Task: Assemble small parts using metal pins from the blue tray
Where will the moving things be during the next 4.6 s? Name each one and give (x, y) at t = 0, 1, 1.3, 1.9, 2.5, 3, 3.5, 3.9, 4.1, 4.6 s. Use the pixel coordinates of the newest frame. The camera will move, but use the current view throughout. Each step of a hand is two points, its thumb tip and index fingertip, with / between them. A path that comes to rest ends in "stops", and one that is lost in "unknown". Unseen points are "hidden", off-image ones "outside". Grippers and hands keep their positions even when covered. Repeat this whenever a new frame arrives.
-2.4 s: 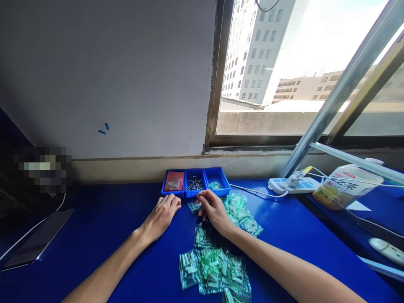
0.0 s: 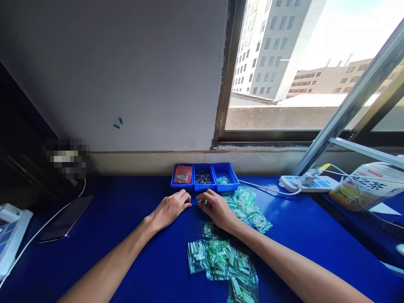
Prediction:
small silver metal pin: (197, 199) hidden hidden (200, 193) (205, 189) (207, 181) (195, 204) (203, 192) (204, 190) (205, 189)
right hand: (199, 203)/(196, 202) (198, 207)/(196, 206) (198, 209)/(196, 206) (204, 198)/(207, 199) (209, 189)/(206, 190) (210, 183)/(207, 183) (199, 204)/(198, 207) (204, 194)/(210, 196) (205, 192)/(207, 191) (206, 191)/(207, 193)

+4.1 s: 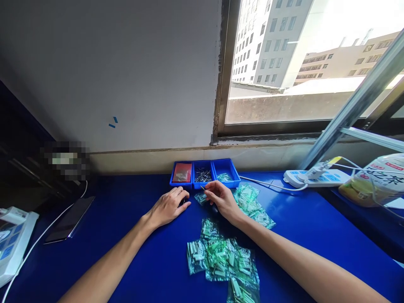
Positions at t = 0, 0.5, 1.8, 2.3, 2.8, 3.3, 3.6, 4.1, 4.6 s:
small silver metal pin: (203, 189) (204, 188) (200, 196) (197, 193) (204, 191) hidden hidden hidden hidden
left hand: (190, 202)/(189, 200) (189, 200)/(187, 201) (190, 205)/(183, 201) (189, 200)/(183, 200) (190, 197)/(184, 201) (190, 199)/(187, 201) (187, 191)/(185, 194) (173, 195)/(171, 203) (176, 212)/(173, 215)
right hand: (204, 191)/(207, 190) (205, 190)/(207, 192) (201, 197)/(202, 199) (202, 195)/(206, 196) (206, 191)/(204, 192) (207, 188)/(207, 196) stops

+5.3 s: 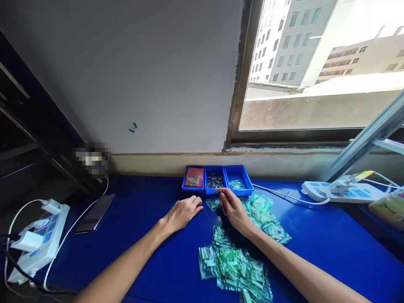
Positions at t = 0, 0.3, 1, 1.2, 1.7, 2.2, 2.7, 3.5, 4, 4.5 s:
small silver metal pin: (181, 229) (181, 229) (181, 229) (181, 229) (181, 229) (181, 229) (181, 229) (181, 229) (181, 229) (185, 221)
left hand: (203, 208)/(201, 207) (202, 211)/(199, 208) (197, 209)/(193, 207) (197, 209)/(194, 207) (197, 207)/(193, 203) (196, 207)/(192, 204) (198, 208)/(196, 207) (195, 210)/(190, 205) (192, 211)/(185, 206) (193, 207)/(190, 205)

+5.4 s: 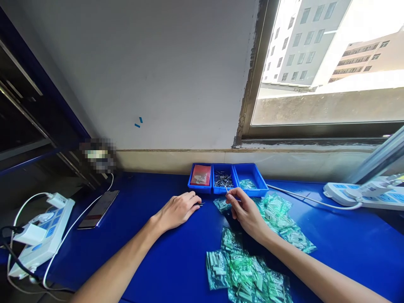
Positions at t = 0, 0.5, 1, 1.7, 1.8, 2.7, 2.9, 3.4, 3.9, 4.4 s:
small silver metal pin: (227, 190) (227, 190) (226, 191) (235, 185) (234, 185) stops
right hand: (228, 194)/(227, 199) (228, 194)/(227, 199) (228, 194)/(227, 198) (238, 189)/(234, 193) (238, 189)/(234, 193) (235, 190)/(232, 194) stops

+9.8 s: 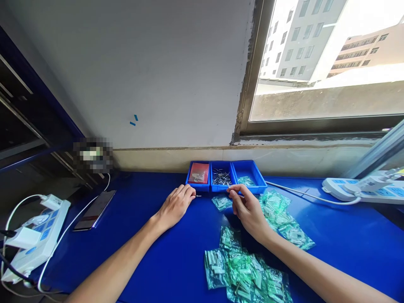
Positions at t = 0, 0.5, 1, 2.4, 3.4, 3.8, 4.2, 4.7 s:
small silver metal pin: (228, 190) (221, 193) (227, 188) (212, 208) hidden hidden hidden (225, 191)
small silver metal pin: (198, 196) (198, 196) (198, 196) (207, 207) (204, 204) (203, 204) (203, 203) (200, 202)
left hand: (194, 196)/(194, 198) (194, 196)/(194, 198) (195, 196)/(194, 198) (207, 207)/(207, 209) (205, 205)/(204, 205) (203, 205)/(203, 207) (203, 202)/(202, 204) (200, 199)/(192, 207)
right hand: (231, 190)/(229, 192) (225, 196)/(228, 199) (229, 190)/(226, 195) (216, 208)/(217, 210) (225, 195)/(227, 200) (226, 194)/(228, 198) (226, 193)/(228, 198) (229, 191)/(225, 193)

